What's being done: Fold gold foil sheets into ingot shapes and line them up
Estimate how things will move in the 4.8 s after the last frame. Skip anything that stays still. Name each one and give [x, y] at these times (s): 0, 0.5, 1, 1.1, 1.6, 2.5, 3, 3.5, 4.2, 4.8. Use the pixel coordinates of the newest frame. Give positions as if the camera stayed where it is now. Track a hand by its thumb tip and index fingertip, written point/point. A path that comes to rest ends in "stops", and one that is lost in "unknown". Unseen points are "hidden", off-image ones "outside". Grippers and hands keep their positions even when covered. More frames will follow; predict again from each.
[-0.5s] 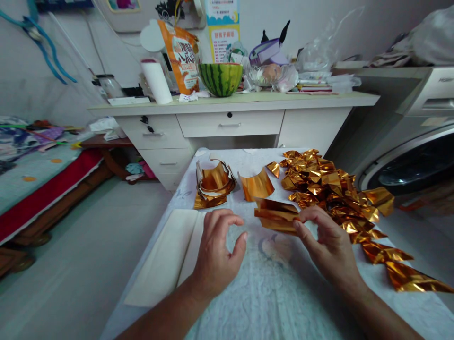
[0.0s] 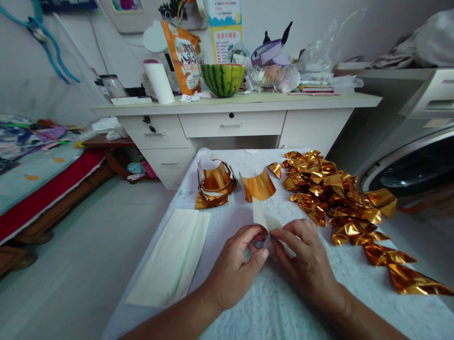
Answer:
gold foil sheet with white backing: [266, 227] [264, 229] [264, 231] [263, 231] [261, 234] [263, 245] [263, 242] [263, 236] stops
left hand: [267, 250]/[271, 235] [249, 225]/[251, 235] [247, 225]/[248, 224] [246, 226]/[242, 220] [244, 227]/[245, 226] [243, 247]/[259, 244] [268, 271]/[267, 248] [256, 244]/[263, 246] [251, 243]/[258, 242] [247, 242]/[249, 234]
right hand: [277, 238]/[271, 234] [277, 250]/[271, 237] [281, 227]/[283, 232] [281, 228]/[286, 231] [283, 228]/[283, 233] [287, 246]/[269, 239] [283, 252]/[276, 253] [274, 238]/[274, 245] [272, 237]/[275, 232] [273, 237]/[275, 233]

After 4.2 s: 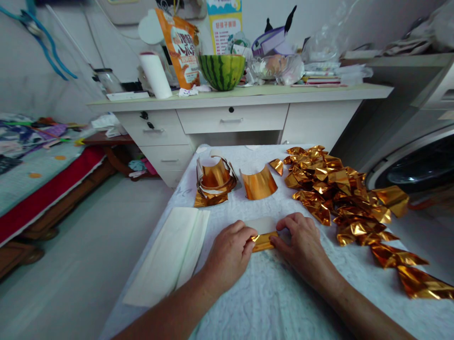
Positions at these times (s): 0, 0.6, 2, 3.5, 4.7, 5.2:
left hand: [251, 242]/[259, 241] [248, 241]/[249, 233] [248, 241]/[249, 225] [254, 245]/[258, 241] [252, 241]/[255, 245] [251, 241]/[251, 245]
right hand: [274, 236]/[277, 231] [275, 236]/[276, 232] [274, 234]/[278, 242] [273, 237]/[275, 235] [277, 235]/[274, 228] [278, 235]/[275, 228]

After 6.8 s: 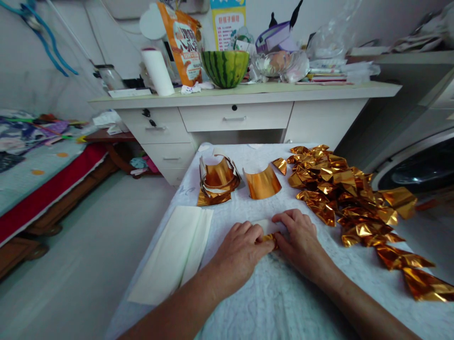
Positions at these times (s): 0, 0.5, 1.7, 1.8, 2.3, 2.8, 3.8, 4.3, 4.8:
left hand: [267, 252]/[271, 252] [264, 250]/[274, 246] [267, 249]/[274, 246] [267, 249]/[274, 246] [264, 249]/[273, 245] [272, 252]/[278, 246] [268, 252]/[276, 248] [264, 247]/[269, 245] [255, 242]/[254, 244]
right hand: [280, 233]/[273, 221] [280, 233]/[273, 221] [281, 230]/[277, 224] [280, 230]/[278, 220] [282, 232]/[272, 224] [288, 233]/[274, 228] [282, 239]/[274, 233] stops

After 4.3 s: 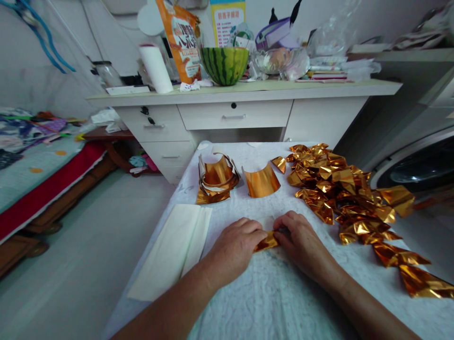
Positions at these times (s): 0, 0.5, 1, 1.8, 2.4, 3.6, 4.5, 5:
gold foil sheet with white backing: [267, 238] [264, 235] [264, 235] [265, 235] [263, 240] [268, 242] [257, 236] [257, 237]
left hand: [262, 245]/[268, 243] [254, 239]/[253, 241] [254, 239]/[252, 243] [252, 237]/[252, 240] [251, 237]/[259, 241] [273, 258]/[277, 251] [248, 272]/[250, 261] [248, 263]/[249, 264]

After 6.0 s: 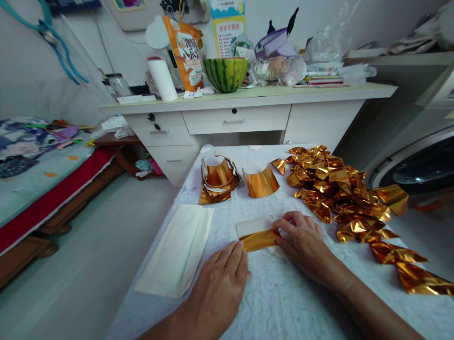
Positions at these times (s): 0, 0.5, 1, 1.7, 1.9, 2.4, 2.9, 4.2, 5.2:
left hand: [243, 268]/[246, 255] [253, 253]/[253, 251] [249, 245]/[251, 248] [244, 231]/[249, 232] [243, 230]/[249, 231] [245, 237]/[255, 230] [256, 256]/[263, 246] [258, 242]/[258, 247] [256, 241]/[257, 245]
right hand: [281, 237]/[273, 230] [286, 239]/[281, 231] [285, 237]/[277, 237] [273, 247]/[269, 252] [271, 248]/[263, 253] [267, 249]/[261, 254] [271, 250]/[269, 253] [273, 240]/[273, 248] [271, 241]/[274, 247]

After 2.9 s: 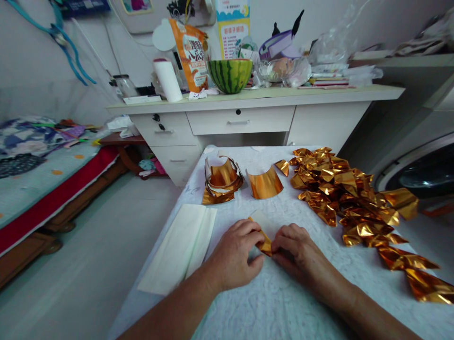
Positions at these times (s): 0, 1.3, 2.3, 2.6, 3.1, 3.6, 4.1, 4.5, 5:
left hand: [259, 258]/[267, 247] [262, 244]/[261, 248] [259, 243]/[260, 246] [261, 242]/[269, 241] [261, 245]/[268, 246] [261, 244]/[268, 245] [256, 245]/[269, 246] [256, 244]/[269, 244] [251, 248]/[270, 247]
right hand: [274, 252]/[272, 255] [276, 242]/[277, 250] [275, 243]/[277, 249] [276, 245]/[277, 246] [275, 242]/[275, 245] [269, 242]/[275, 245] [277, 245]/[273, 238] [288, 246]/[278, 236] [281, 248]/[280, 237]

